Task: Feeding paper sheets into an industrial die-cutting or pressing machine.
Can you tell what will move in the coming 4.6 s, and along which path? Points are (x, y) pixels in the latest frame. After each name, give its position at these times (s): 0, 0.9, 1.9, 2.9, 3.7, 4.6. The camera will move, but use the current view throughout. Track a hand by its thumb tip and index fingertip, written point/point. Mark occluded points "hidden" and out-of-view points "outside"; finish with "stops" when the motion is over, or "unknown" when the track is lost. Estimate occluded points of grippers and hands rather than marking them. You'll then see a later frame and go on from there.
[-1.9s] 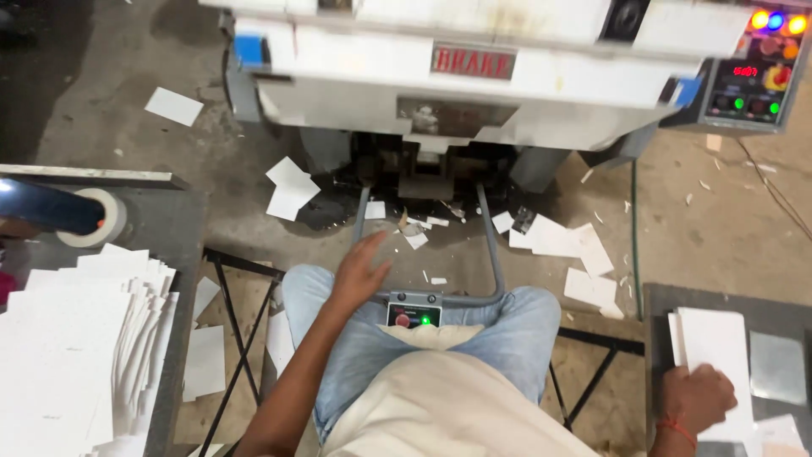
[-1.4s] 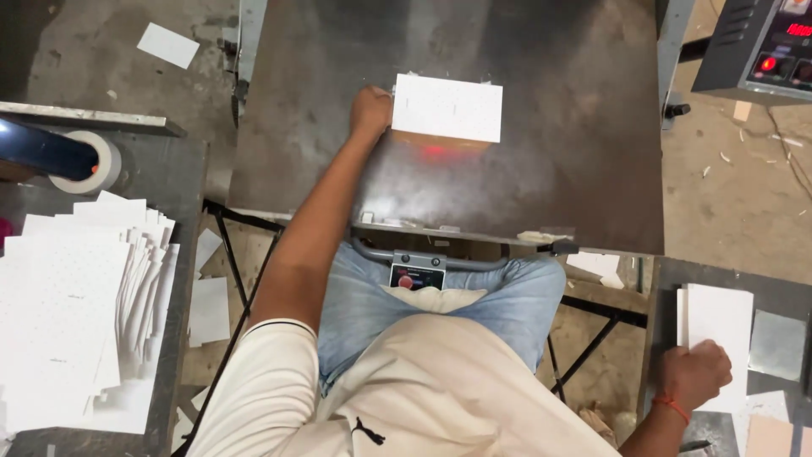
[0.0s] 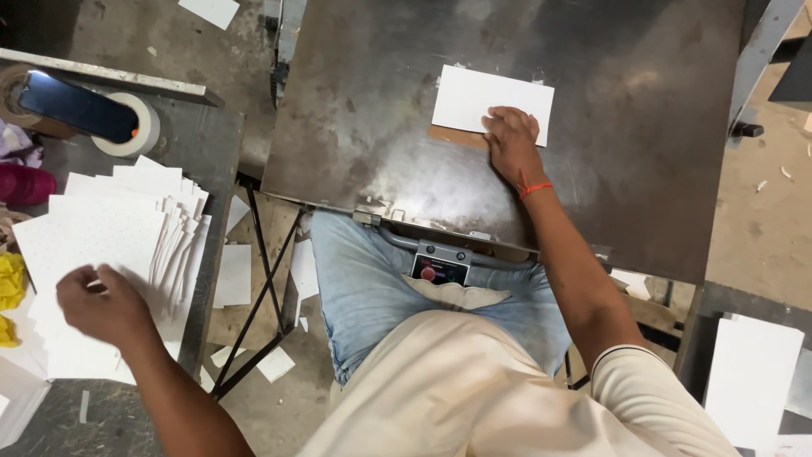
white paper sheet: (91, 260) (86, 276) (86, 276) (86, 276) (86, 276) hidden
white paper sheet: (492, 105) (495, 111) hidden outside (427, 108) (95, 252)
white paper sheet: (754, 381) (754, 381) (761, 388) (768, 399) (710, 209) (498, 105)
left hand: (107, 281)/(93, 277) (117, 259)/(111, 269) (130, 276)/(107, 284) (499, 95)/(493, 91) (370, 122)/(363, 119) (125, 284)/(98, 275)
right hand: (487, 135)/(482, 124) (472, 128)/(487, 119) (713, 347)/(739, 358) (711, 383)/(733, 386) (696, 249)/(692, 233) (485, 135)/(476, 118)

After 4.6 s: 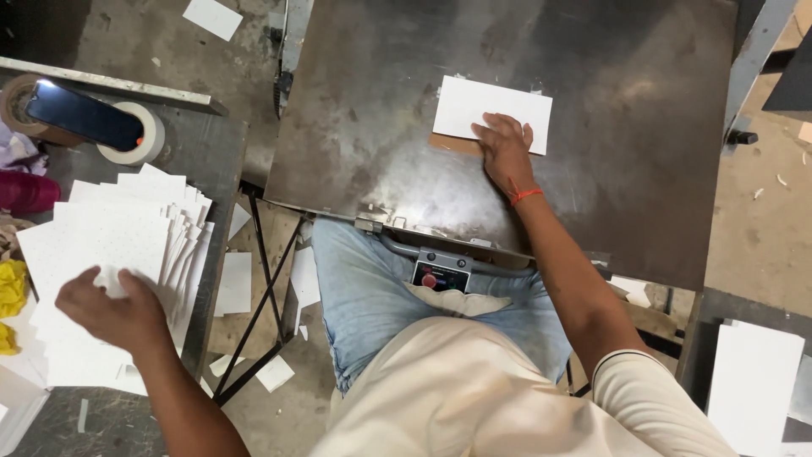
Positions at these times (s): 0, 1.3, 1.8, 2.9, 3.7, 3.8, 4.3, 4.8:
white paper sheet: (95, 260) (84, 283) (84, 283) (84, 283) (84, 283) (84, 283) hidden hidden
white paper sheet: (492, 114) outside outside outside (481, 114) (414, 121) (105, 266) (102, 255)
white paper sheet: (754, 386) (754, 386) (768, 384) (757, 386) (746, 260) (683, 200) (493, 112) (495, 105)
left hand: (124, 293)/(97, 284) (155, 266)/(122, 266) (177, 228)/(137, 228) (445, 224)/(446, 215) (416, 120)/(417, 117) (345, 145)/(341, 138) (111, 332)/(51, 348) (132, 247)/(119, 249)
right hand: (481, 144)/(472, 128) (752, 243)/(768, 247) (718, 341)/(752, 358) (713, 374)/(716, 378) (724, 295)/(725, 281) (665, 249)/(671, 228) (484, 141)/(477, 125) (485, 136)/(479, 121)

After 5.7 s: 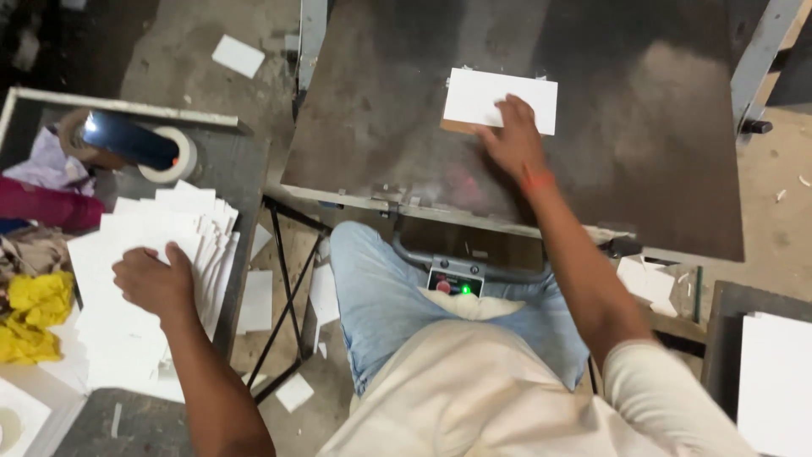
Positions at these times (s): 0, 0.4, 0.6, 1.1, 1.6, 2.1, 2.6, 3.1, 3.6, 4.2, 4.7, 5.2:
white paper sheet: (500, 102) outside outside outside outside outside (446, 131) (147, 287) (138, 282) (133, 290) stops
white paper sheet: (777, 387) (777, 387) (777, 387) (787, 378) (789, 379) (800, 394) (702, 221) (498, 130) (490, 121) (493, 122) (504, 86) hidden
left hand: (174, 252)/(157, 261) (181, 273)/(157, 279) (190, 277)/(163, 287) (221, 265)/(201, 269) (443, 244)/(443, 242) (446, 60)/(447, 62) (406, 151)/(404, 147) (161, 323)/(103, 335) (202, 281)/(167, 277) (178, 284)/(162, 277) (181, 290)/(166, 279) (182, 299)/(153, 293)
right hand: (478, 134)/(502, 111) (774, 276)/outside (720, 346)/(774, 360) (746, 361)/(781, 371) (734, 389)/(748, 391) (746, 393)/(769, 400) (715, 274)/(713, 253) (499, 161)/(487, 146) (490, 151)/(481, 141) (475, 143)/(491, 137) (627, 183)/(632, 176) (710, 325)/(773, 342)

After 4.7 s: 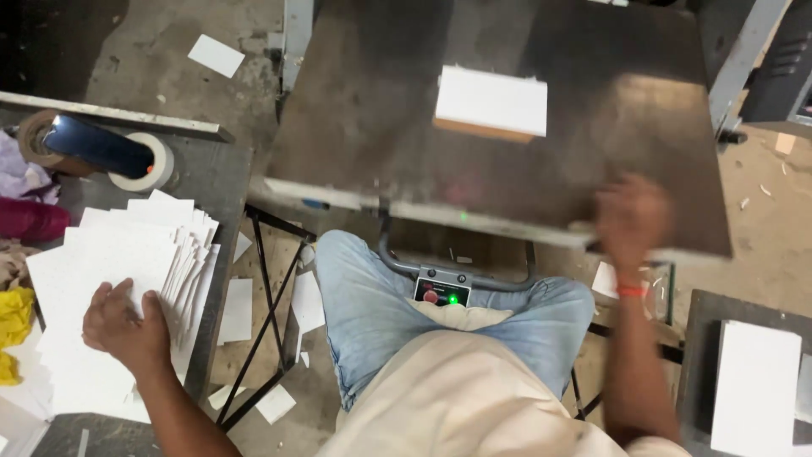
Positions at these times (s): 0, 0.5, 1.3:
white paper sheet: (756, 387) (756, 387) (771, 406)
left hand: (153, 303)/(137, 291) (155, 312)/(123, 306) (411, 272)/(408, 266)
right hand: (608, 201)/(614, 194) (684, 337)/(743, 355) (725, 377)/(744, 394)

